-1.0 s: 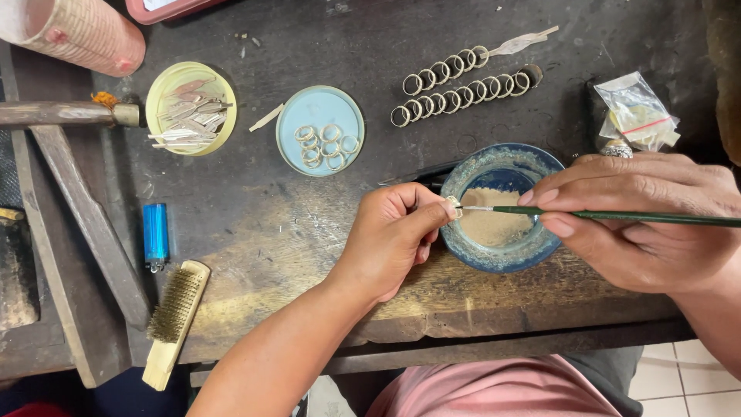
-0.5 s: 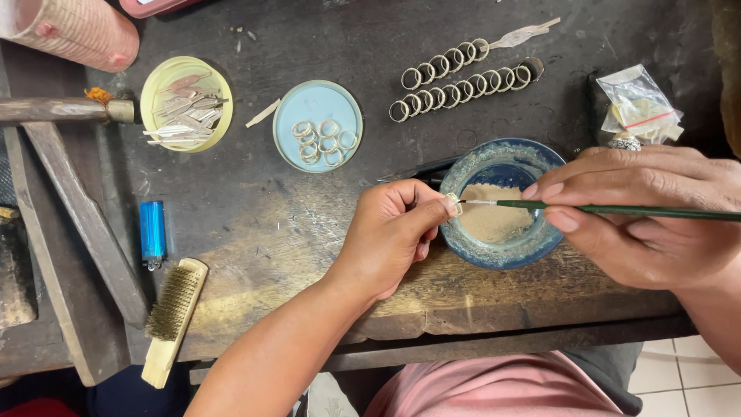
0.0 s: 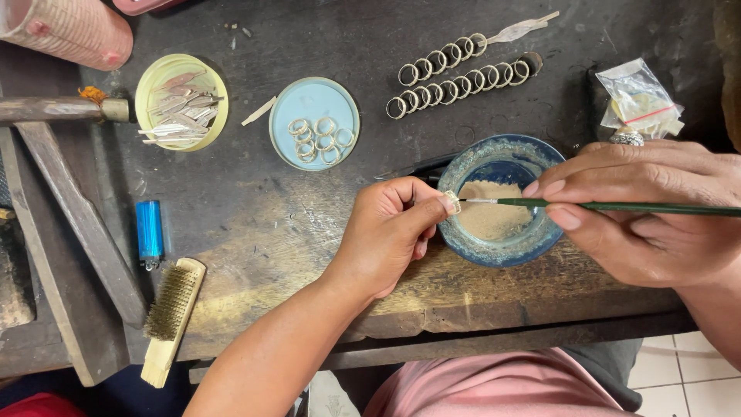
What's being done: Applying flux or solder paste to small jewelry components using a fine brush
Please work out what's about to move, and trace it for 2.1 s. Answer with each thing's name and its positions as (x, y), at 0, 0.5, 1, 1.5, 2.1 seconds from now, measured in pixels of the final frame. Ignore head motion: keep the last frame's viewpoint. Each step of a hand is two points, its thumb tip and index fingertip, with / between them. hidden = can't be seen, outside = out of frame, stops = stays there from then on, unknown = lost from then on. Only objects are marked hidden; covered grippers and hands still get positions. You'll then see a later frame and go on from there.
right hand: (548, 198)/(546, 191) (548, 201)/(550, 194) (544, 202)/(542, 192) (545, 201)/(544, 194) (570, 193)/(566, 178)

